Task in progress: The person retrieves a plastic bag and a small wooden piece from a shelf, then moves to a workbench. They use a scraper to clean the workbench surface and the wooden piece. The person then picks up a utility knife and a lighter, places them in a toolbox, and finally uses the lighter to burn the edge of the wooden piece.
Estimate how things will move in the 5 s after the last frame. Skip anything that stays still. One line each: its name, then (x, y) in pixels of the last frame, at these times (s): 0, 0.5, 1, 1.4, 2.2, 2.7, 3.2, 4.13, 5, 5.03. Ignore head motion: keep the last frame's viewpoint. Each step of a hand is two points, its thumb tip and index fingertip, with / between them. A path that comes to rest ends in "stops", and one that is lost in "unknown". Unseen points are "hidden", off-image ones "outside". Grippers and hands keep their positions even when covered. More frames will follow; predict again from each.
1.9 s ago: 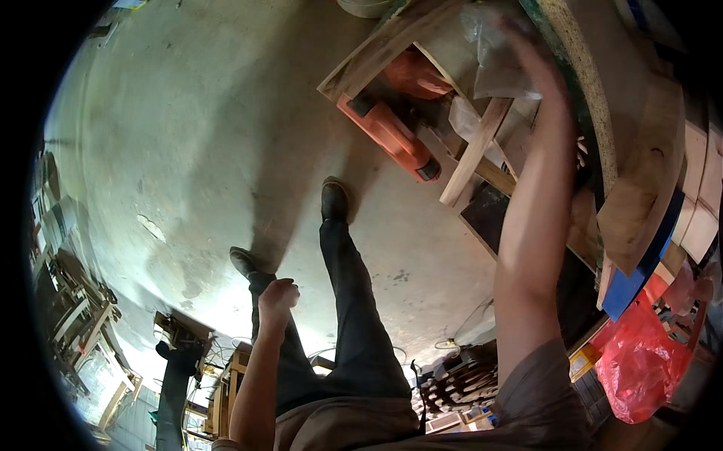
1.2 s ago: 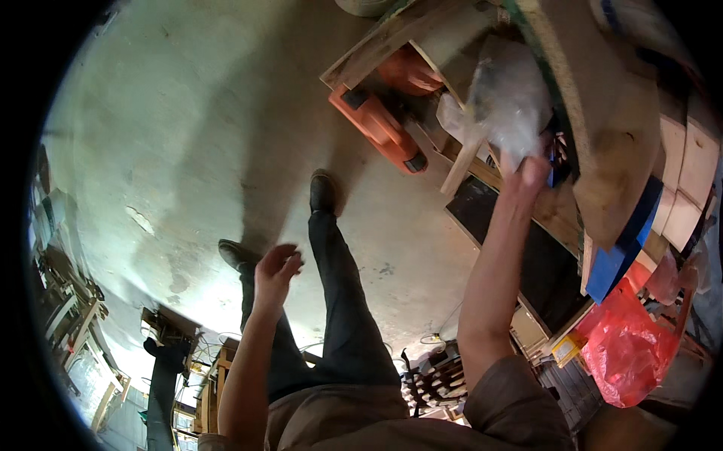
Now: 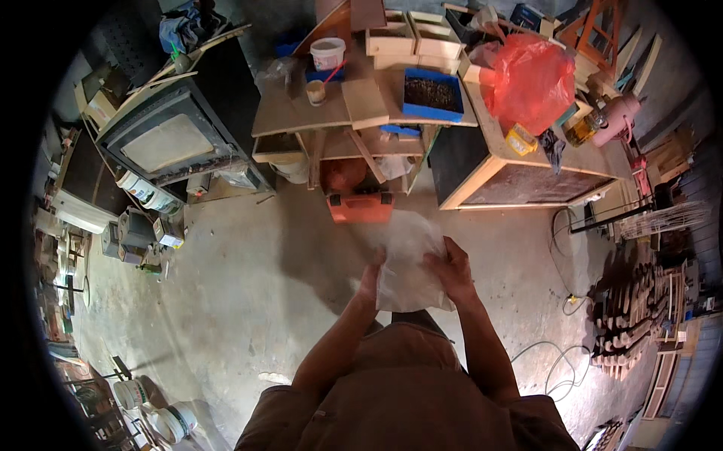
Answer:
clear plastic bag: (404, 259) (394, 194) (425, 46) (426, 39) hidden hidden hidden hidden hidden hidden
left hand: (376, 248)/(409, 247) (377, 175)/(394, 179) (386, 98)/(388, 102) (321, 276)/(320, 280) (422, 391)/(419, 392) outside outside outside outside outside
right hand: (425, 258)/(426, 242) (403, 194)/(401, 184) (436, 53)/(435, 48) (442, 44)/(440, 45) (380, 338)/(369, 347) outside outside outside outside outside

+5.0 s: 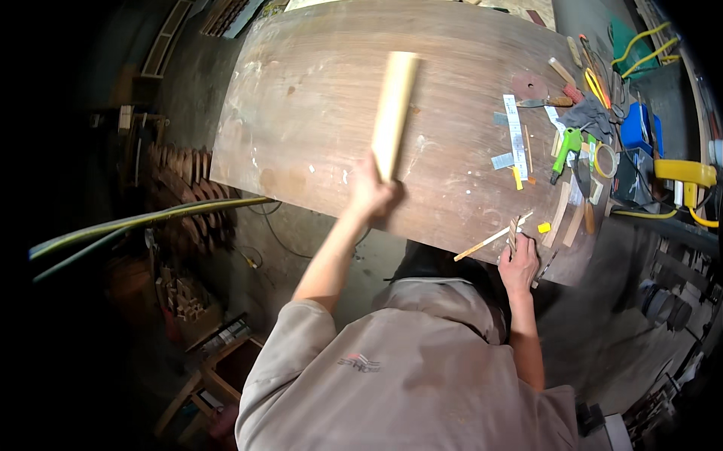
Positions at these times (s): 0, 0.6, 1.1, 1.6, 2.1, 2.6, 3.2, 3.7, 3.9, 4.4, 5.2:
long curved pale wooden piece: (393, 118) (319, 173) (403, 171) (429, 114) (452, 83) stops
worn scraper with brown handle: (585, 194) (585, 194) (585, 194) (585, 194) (597, 206) (470, 231) (414, 185) (341, 175) (388, 199) (375, 187) (421, 178)
thin dark curved wood strip: (514, 233) (502, 219) (521, 230) stops
left hand: (387, 181)/(379, 152) (344, 226)/(322, 201) (402, 214)/(402, 202) (351, 162)/(333, 150) (460, 127)/(441, 104) (363, 210)/(361, 211) (372, 210)/(369, 209) (373, 211)/(367, 205) (375, 211)/(369, 207) (373, 213)/(370, 210) (363, 213)/(363, 213)
right hand: (510, 248)/(518, 234) (497, 225)/(502, 208) (445, 241)/(447, 207) (476, 159)/(483, 144) (596, 233)/(598, 221) (488, 245)/(466, 228) (434, 196)/(411, 186) (360, 182)/(343, 172) (387, 203)/(378, 184) (389, 198)/(368, 186) (425, 202)/(412, 180)

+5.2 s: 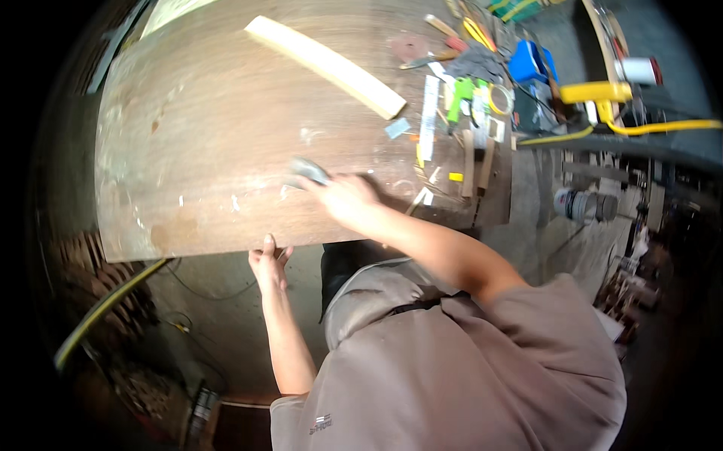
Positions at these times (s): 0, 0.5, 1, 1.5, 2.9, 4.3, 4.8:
worn scraper with brown handle: (315, 175) (346, 165) (377, 168) stops
shiny scraper with pale handle: (455, 8) (455, 8) (455, 8) (452, 6) (312, 221) (250, 212) (225, 196)
left hand: (268, 235)/(267, 235) (258, 236)/(261, 243) (304, 264)/(301, 271) (305, 297)/(300, 298) (240, 231)/(239, 234) (246, 231)/(244, 230) (245, 229)/(245, 227)
right hand: (329, 198)/(307, 181) (354, 186)/(351, 174) (476, 70)/(479, 56) (449, 23)/(453, 25) (331, 225)/(314, 208) (269, 218)/(260, 198) (241, 206)/(235, 187)

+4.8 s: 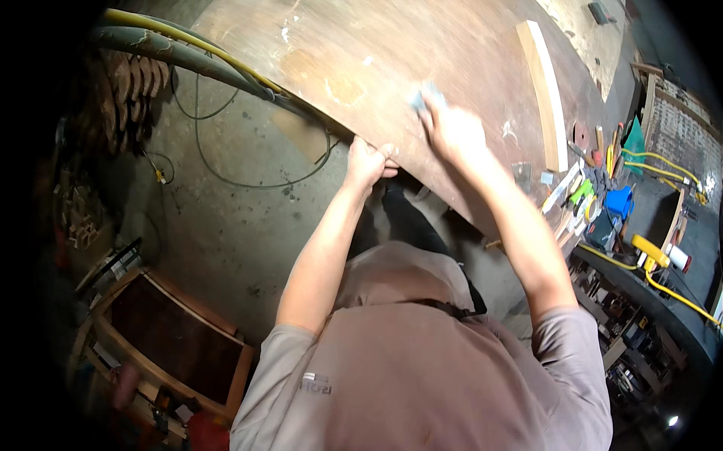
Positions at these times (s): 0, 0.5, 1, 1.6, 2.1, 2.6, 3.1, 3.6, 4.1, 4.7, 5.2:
long curved pale wooden piece: (546, 96) (546, 96) (546, 96) (546, 96) (546, 96) (540, 69) (296, 6) outside (528, 57) (438, 77) (438, 77)
worn scraper with brown handle: (522, 178) (522, 178) (522, 178) (522, 178) (522, 178) (522, 178) hidden hidden hidden (529, 191) (545, 191)
shiny scraper with pale handle: (427, 103) (430, 143) (404, 93) (329, 64) (371, 74) (305, 204) (304, 278) (298, 258) (297, 219) (337, 197) (378, 202)
left hand: (389, 139)/(382, 137) (389, 142)/(382, 139) (389, 145)/(377, 138) (389, 152)/(377, 143) (355, 139)/(364, 143) (306, 196)/(306, 193) (302, 269)/(301, 268) (296, 253)/(293, 249) (290, 213)/(290, 208) (330, 188)/(329, 182) (365, 197)/(364, 190)
right hand: (421, 121)/(424, 102) (431, 157)/(435, 136) (399, 104)/(400, 85) (322, 75)/(321, 58) (369, 106)/(373, 87) (543, 99)/(554, 97) (334, 12)/(332, 7) (436, 17)/(452, 14) (513, 93)/(532, 90) (512, 202)/(517, 197) (571, 151)/(573, 145)

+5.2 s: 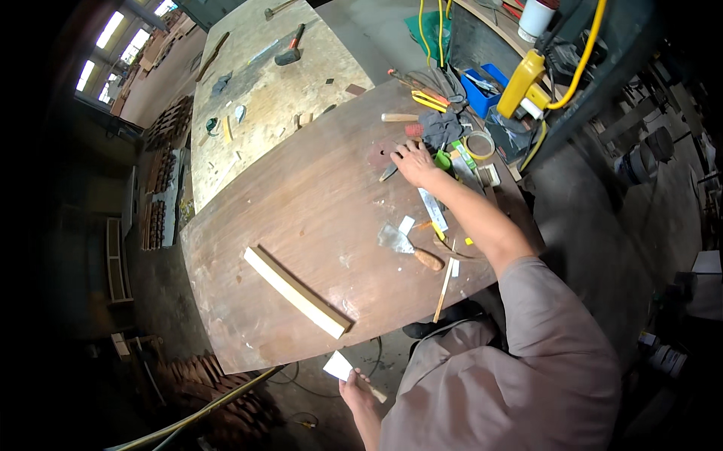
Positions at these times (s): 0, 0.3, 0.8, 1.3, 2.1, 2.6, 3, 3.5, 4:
shiny scraper with pale handle: (350, 374) (361, 375) (362, 370) (364, 368) (366, 365) (363, 363) (363, 360) (376, 311) (467, 370)
knife with wooden handle: (394, 168) (429, 175) (432, 171) (432, 171) (432, 171) (432, 171) (432, 171) hidden hidden
green air blow gun: (443, 161) (443, 161) (458, 186) (420, 222) stops
grey rectangular sharpening block: (467, 175) (467, 175) (468, 171) (470, 167) (434, 191) (443, 203) (443, 203) (443, 203) hidden
small open box of nails: (488, 176) (488, 176) (488, 176) (488, 176) (488, 176) (491, 165) (481, 182) (499, 242) (528, 408)
left hand: (352, 373)/(349, 370) (365, 373)/(362, 370) (363, 367)/(360, 364) (365, 364)/(361, 361) (367, 361)/(364, 359) (365, 360)/(362, 357) (366, 357)/(363, 355) (382, 317)/(384, 317) (475, 371)/(472, 374)
right hand: (401, 166)/(397, 159) (435, 193)/(432, 191) (456, 200)/(469, 184) (476, 187)/(485, 179) (444, 207)/(452, 184) (481, 165)/(496, 157) (481, 188)/(495, 174) (492, 266)/(497, 246) (526, 420)/(536, 409)

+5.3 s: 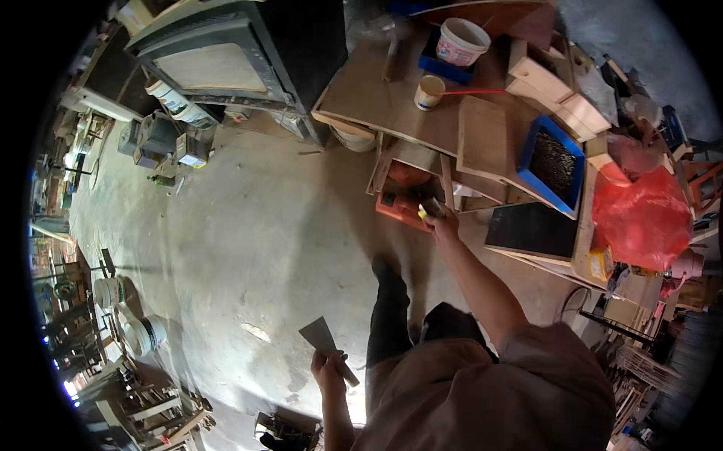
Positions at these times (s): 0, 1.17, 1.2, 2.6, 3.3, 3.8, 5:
shiny scraper with pale handle: (328, 348) (462, 246) (450, 259) outside outside outside outside
left hand: (336, 356)/(334, 353) (436, 316)/(435, 312) (430, 325)/(429, 320) outside outside outside outside
right hand: (423, 218)/(431, 201) (474, 271)/(470, 274) (466, 281)/(462, 284) outside outside outside outside

